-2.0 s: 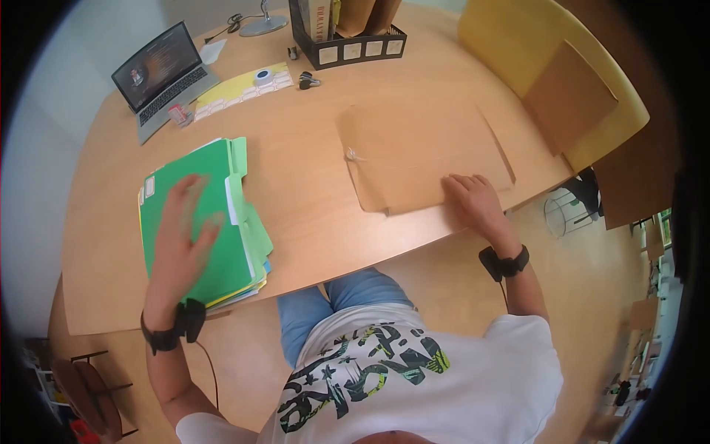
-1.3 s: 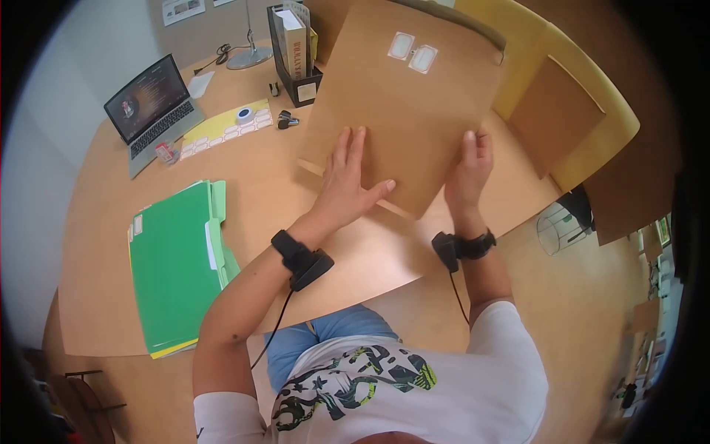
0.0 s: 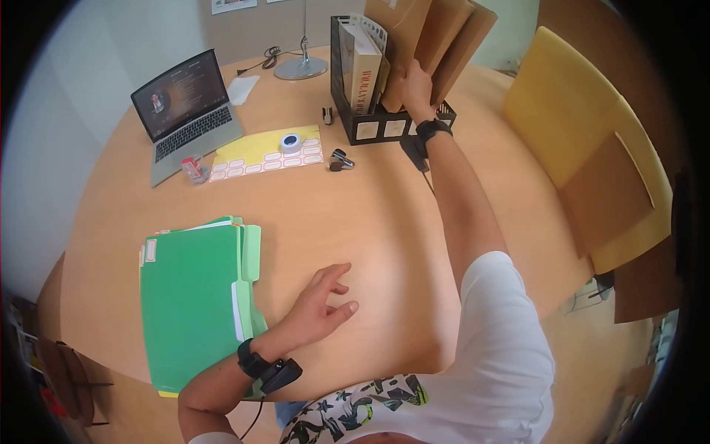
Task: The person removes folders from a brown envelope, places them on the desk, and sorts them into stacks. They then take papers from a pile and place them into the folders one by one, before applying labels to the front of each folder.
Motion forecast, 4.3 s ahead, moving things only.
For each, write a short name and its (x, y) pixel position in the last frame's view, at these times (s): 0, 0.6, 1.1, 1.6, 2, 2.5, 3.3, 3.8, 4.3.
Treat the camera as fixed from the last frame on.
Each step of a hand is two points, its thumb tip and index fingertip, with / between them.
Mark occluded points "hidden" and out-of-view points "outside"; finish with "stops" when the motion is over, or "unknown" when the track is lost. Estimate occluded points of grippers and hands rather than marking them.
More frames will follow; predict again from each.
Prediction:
brown envelope: (399, 39) (415, 49) (401, 52) (428, 48) (425, 55) (402, 60) (408, 65) (410, 62) (415, 56)
left hand: (354, 307)/(348, 266) (355, 306)/(351, 269) (353, 304)/(352, 271) (354, 305)/(354, 271) (356, 305)/(355, 273) (354, 304)/(355, 272) (353, 303)/(354, 271) (355, 303)/(356, 271) (337, 330)/(341, 286)
right hand: (400, 69)/(407, 66) (415, 81)/(435, 83) (392, 92)/(404, 89) (439, 73)/(448, 80) (428, 78)/(431, 78) (394, 103)/(403, 98) (403, 79)/(411, 78) (401, 80)/(415, 78) (402, 107)/(415, 109)

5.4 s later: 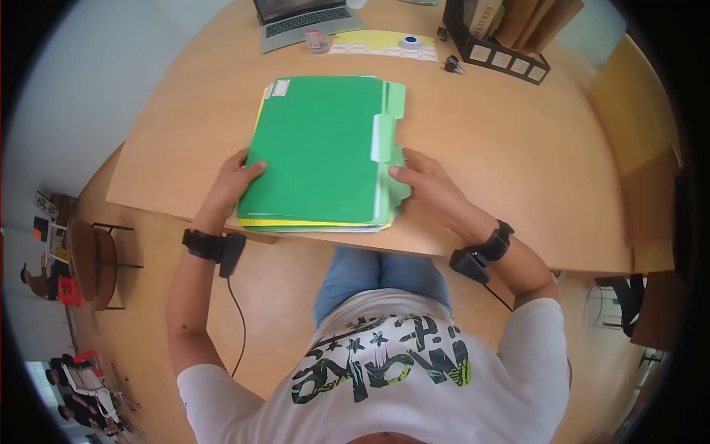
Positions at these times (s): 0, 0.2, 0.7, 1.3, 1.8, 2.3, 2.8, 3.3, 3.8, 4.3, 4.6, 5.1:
stack of colored folders: (325, 155) (427, 166) (523, 179) (509, 187) stops
green folder: (319, 150) (422, 157) (512, 176) (522, 174) (519, 162) (451, 140) (443, 137) (435, 139) (410, 122) (375, 141) (345, 148) (348, 143)
white paper sheet: hidden hidden hidden hidden (544, 208) (525, 175) (521, 168) (511, 162) (493, 160) (518, 180) (525, 174) (525, 179)
left hand: (269, 164)/(269, 154) (375, 168)/(370, 146) (495, 183)/(489, 143) (509, 230)/(517, 220) (500, 208)/(497, 200) (461, 198)/(462, 193) (455, 201)/(455, 190) (466, 205)/(454, 177) (438, 198)/(434, 181) (307, 184)/(313, 167) (277, 189)/(285, 173) (281, 187)/(283, 167)
right hand: (399, 172)/(393, 159) (493, 193)/(492, 172) (560, 212)/(566, 194) (573, 212)/(561, 206) (565, 212)/(559, 209) (536, 208)/(550, 207) (546, 209)/(559, 186) (538, 191)/(557, 171) (525, 190)/(534, 167) (555, 192)/(552, 189) (565, 193)/(564, 190) (560, 187)/(554, 181)

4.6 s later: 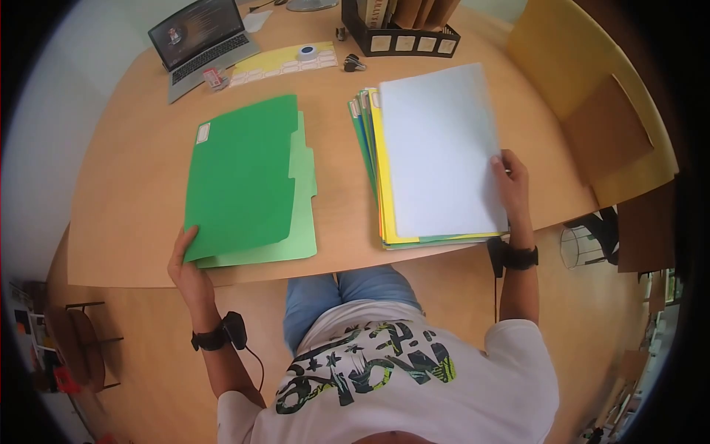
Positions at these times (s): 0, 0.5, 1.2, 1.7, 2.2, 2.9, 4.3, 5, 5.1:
green folder: (246, 183) (248, 178) (224, 191) (237, 182) stops
white paper sheet: (442, 153) (445, 158) (414, 162) (459, 157) (504, 172) (521, 168) hidden hidden hidden
green folder: (387, 175) (387, 175) (387, 175) (387, 175) (427, 167) (383, 162) (418, 177) (226, 168) (228, 174)
white paper sheet: hidden hidden hidden hidden hidden (417, 176) (502, 167) stops
left hand: (191, 243)/(193, 225) (193, 240)/(191, 220) (175, 255)/(175, 233) (386, 262)/(387, 225) (412, 248)/(408, 214) (363, 235)/(358, 219) (369, 262)/(376, 243) (193, 243)/(196, 227) (203, 249)/(206, 235)
right hand: (495, 158)/(494, 156) (488, 154)/(480, 150) (461, 158)/(458, 160) (506, 155)/(497, 153) (539, 176)/(540, 171) (464, 194)/(463, 174) (530, 186)/(537, 171) (454, 203)/(456, 188) (454, 204)/(456, 188)

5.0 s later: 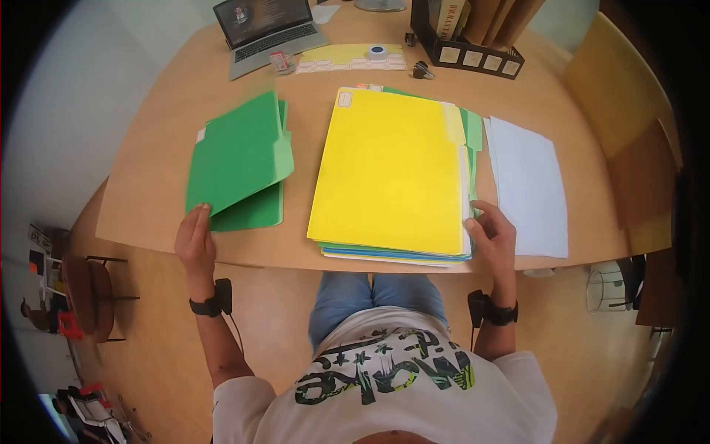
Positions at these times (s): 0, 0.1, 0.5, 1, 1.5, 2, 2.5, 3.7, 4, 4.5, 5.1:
green folder: (236, 155) (239, 161) (249, 170) (308, 157) stops
yellow folder: (390, 172) (390, 172) (390, 172) (401, 176) (384, 149) (367, 147) (361, 146) (267, 136) (232, 150) (248, 171) (248, 171)
white paper sheet: hidden hidden hidden hidden (425, 215) (424, 191) (435, 179) (533, 190) stops
left hand: (202, 220)/(206, 207) (211, 227)/(216, 215) (223, 236)/(223, 215) (390, 259)/(389, 229) (361, 234)/(359, 226) (346, 249)/(344, 234) (347, 247)/(344, 234) (200, 216)/(195, 204) (209, 219)/(213, 206) (261, 237)/(266, 218) (386, 254)/(385, 224)
right hand: (467, 221)/(473, 205) (468, 222)/(473, 205) (466, 223)/(472, 207) (472, 223)/(474, 206) (479, 218)/(478, 209) (445, 222)/(461, 232) (480, 214)/(491, 229) (474, 225)/(474, 211) (460, 223)/(471, 201) (461, 225)/(470, 205) (477, 216)/(474, 207)

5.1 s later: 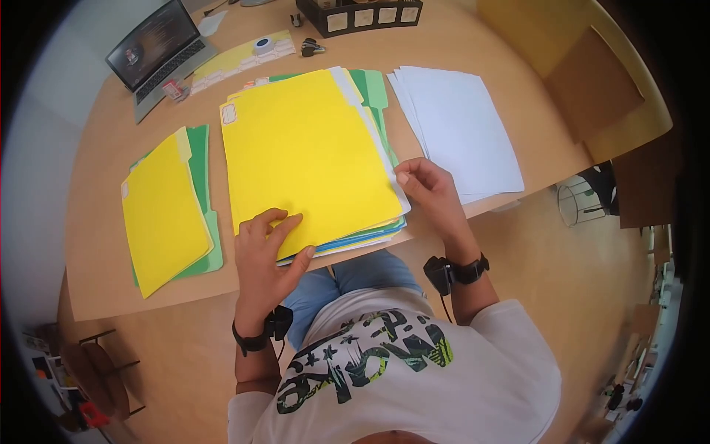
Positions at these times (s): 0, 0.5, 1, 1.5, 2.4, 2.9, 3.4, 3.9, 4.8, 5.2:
yellow folder: (308, 161) (302, 155) (261, 141) (294, 168) (160, 202) (160, 211) stops
white paper sheet: (388, 166) (353, 212) (340, 177) (462, 132) (446, 130) (446, 130) (446, 130) (446, 130) (446, 130) hidden
yellow folder: hidden hidden hidden hidden (299, 164) (299, 164) (312, 158) (302, 153) (278, 148) (313, 163)
white paper sheet: hidden hidden hidden hidden hidden hidden hidden (345, 205) (360, 160) (456, 134)
left hand: (309, 251)/(297, 221) (287, 243)/(287, 224) (247, 248)/(239, 229) (229, 256)/(227, 219) (136, 283)/(129, 268) (144, 295)/(137, 271) (298, 241)/(273, 205) (277, 233)/(272, 221) (263, 245)/(251, 223) (278, 248)/(278, 219)
right hand: (398, 178)/(394, 169) (390, 189)/(391, 168) (425, 172)/(425, 172) (528, 162)/(526, 156) (404, 185)/(404, 180) (404, 188)/(404, 183) (397, 202)/(396, 182) (399, 191)/(398, 181) (432, 166)/(436, 156) (510, 160)/(512, 148)

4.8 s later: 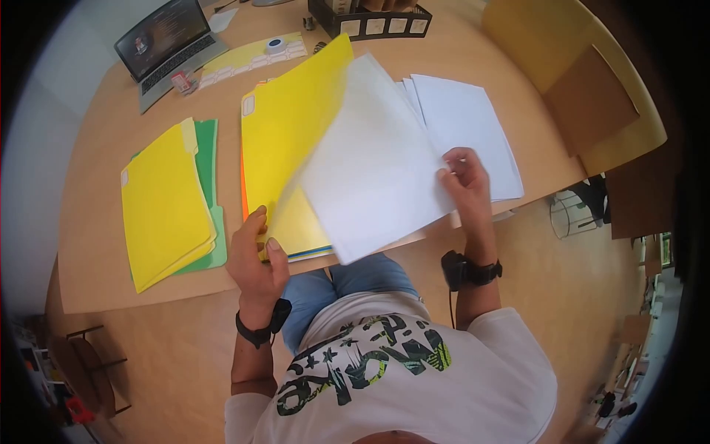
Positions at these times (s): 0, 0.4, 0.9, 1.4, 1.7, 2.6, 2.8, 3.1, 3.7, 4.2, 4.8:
yellow folder: (291, 144) (324, 161) (272, 159) (166, 202) stops
white paper sheet: (372, 161) (459, 142) (464, 139) (464, 139) (464, 139) (464, 139) (464, 139) (464, 139) hidden hidden hidden
orange folder: hidden hidden (311, 164) (311, 164) (311, 164) (306, 142) (309, 140) (317, 158) (312, 166) (164, 196) (181, 202)
white paper sheet: hidden hidden hidden hidden hidden (346, 202) (351, 203) (400, 174) (473, 139) stops
left hand: (272, 240)/(261, 217) (286, 245)/(288, 215) (196, 251)/(202, 212) (139, 283)/(141, 259) (200, 268)/(189, 238) (268, 234)/(267, 227) (269, 243)/(266, 229) (268, 243)/(269, 213) (240, 235)/(241, 203) (125, 273)/(120, 254) (198, 272)/(184, 236)
right hand: (441, 170)/(445, 161) (510, 169)/(512, 158) (435, 188)/(434, 178) (399, 198)/(406, 189) (402, 200)/(405, 186) (382, 196)/(402, 199) (385, 190)/(394, 192) (420, 172)/(428, 177) (516, 169)/(523, 173) (516, 166)/(519, 160) (418, 200)/(415, 195)

